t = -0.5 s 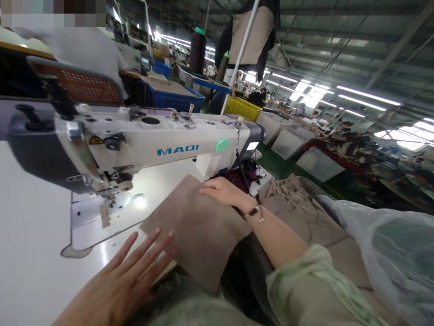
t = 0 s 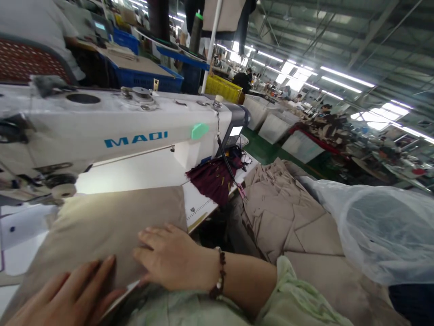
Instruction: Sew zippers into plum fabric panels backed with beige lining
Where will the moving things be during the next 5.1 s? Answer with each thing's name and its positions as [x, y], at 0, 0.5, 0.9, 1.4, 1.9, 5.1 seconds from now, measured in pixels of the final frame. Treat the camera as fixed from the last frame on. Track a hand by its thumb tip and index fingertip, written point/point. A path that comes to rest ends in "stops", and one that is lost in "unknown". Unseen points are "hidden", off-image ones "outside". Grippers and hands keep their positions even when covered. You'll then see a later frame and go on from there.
beige lining piece: [112, 235] [124, 235] [112, 240] [135, 240] [135, 246] [126, 234]
right hand: [129, 289]/[136, 255] [146, 255]/[150, 258] [148, 242]/[161, 244] [121, 268]/[85, 273] [86, 263]/[72, 243] unknown

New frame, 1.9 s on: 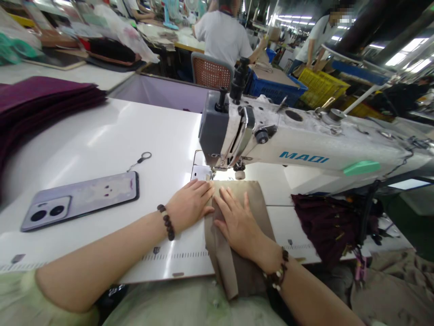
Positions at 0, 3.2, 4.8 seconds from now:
beige lining piece: [243, 234] [244, 220] hidden
left hand: [213, 208]/[215, 190] [217, 259]/[220, 242] unknown

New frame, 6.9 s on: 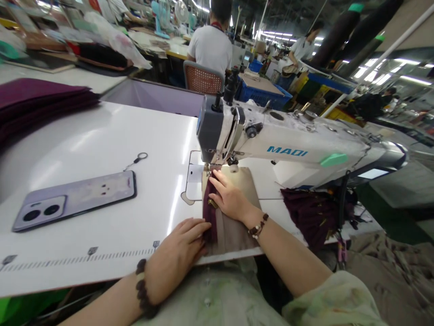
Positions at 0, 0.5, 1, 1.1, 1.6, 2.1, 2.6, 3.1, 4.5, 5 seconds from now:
beige lining piece: [234, 213] [237, 222] [236, 218] [236, 218] [235, 206] [235, 209] [237, 214] [231, 211] [241, 204] [241, 204]
plum zipper: [210, 206] [216, 226] [215, 227] [216, 227] [216, 219] stops
left hand: [208, 243]/[208, 245] [211, 269]/[217, 276] [205, 209]/[211, 203] [206, 202]/[211, 194] [208, 195]/[212, 184] [211, 231]/[216, 221] [218, 259]/[223, 258] [218, 265]/[217, 267] unknown
right hand: [212, 195]/[210, 179] [216, 210]/[210, 192] [215, 210]/[210, 192] [215, 210]/[209, 192] [216, 202]/[211, 184] stops

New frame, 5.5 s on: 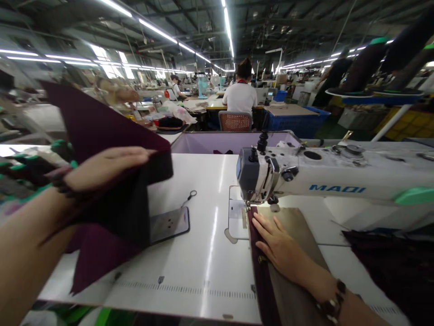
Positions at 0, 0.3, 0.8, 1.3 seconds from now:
plum fabric panel with slot: [108, 186] [199, 228] [206, 230] [206, 230]
left hand: [171, 172]/[177, 171] [232, 223]/[233, 222] [227, 304]/[242, 241] [227, 281]/[246, 261]

